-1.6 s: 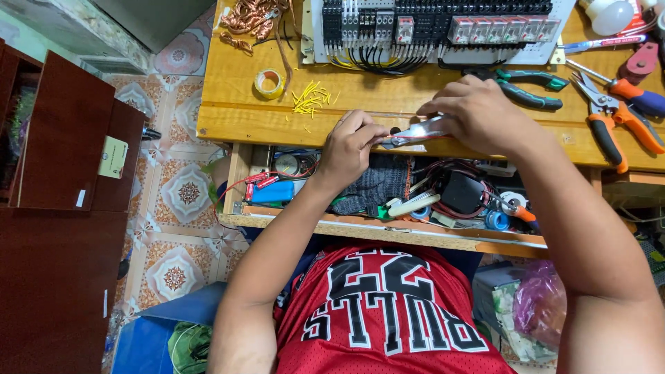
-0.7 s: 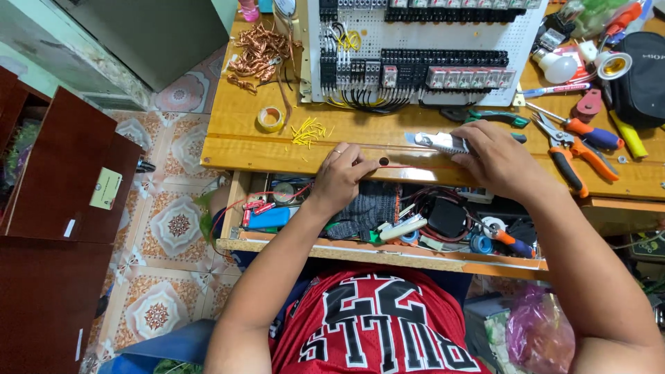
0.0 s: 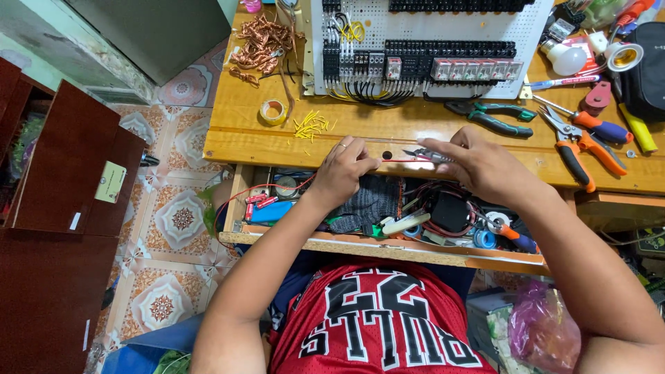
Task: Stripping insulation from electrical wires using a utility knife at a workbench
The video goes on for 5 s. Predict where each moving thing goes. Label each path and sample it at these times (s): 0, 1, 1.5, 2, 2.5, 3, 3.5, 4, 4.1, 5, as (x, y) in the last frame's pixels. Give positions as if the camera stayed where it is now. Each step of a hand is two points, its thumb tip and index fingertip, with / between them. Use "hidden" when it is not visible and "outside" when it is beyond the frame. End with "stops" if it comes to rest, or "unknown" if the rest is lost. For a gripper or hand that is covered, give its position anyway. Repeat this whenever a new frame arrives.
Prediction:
silver utility knife: (436, 156) (419, 158) (411, 167) (417, 170) (412, 168) (409, 164) (406, 162) stops
right hand: (440, 164)/(422, 139) (425, 165)/(410, 155) (418, 173)/(404, 165) (427, 178)/(409, 166) (425, 171)/(411, 164) (419, 170)/(407, 162) (414, 166)/(399, 158) stops

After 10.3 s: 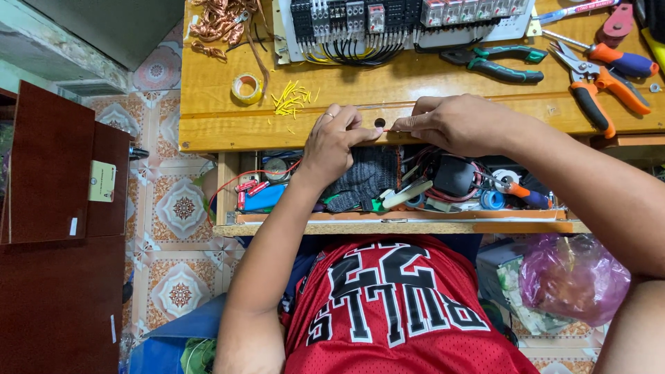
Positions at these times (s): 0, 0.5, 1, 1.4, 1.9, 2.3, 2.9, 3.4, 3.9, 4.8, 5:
thin red wire: (285, 171) (284, 171) (285, 172) (285, 170) (285, 169) (285, 169) (287, 166) (299, 175) (299, 175) (300, 168) (300, 169)
left hand: (353, 134)/(374, 141) (351, 135)/(376, 139) (351, 131)/(378, 134) (353, 129)/(378, 134) (352, 130)/(377, 134) (351, 130)/(376, 135) (376, 131)/(382, 125) (388, 127)/(385, 121) (379, 127)/(386, 132) (380, 128)/(382, 139) (379, 128)/(380, 137)

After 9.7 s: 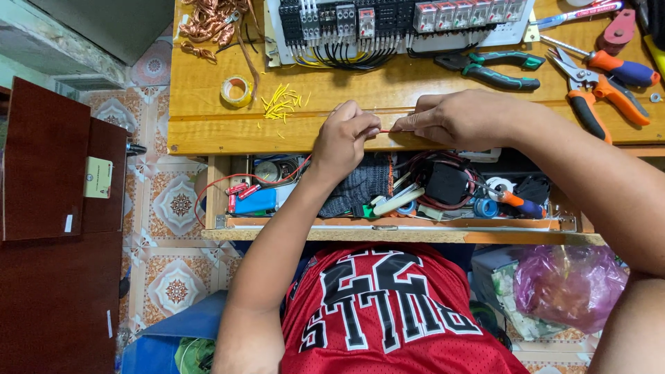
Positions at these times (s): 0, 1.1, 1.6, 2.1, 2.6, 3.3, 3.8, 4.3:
left hand: (379, 128)/(379, 131) (370, 131)/(383, 137) stops

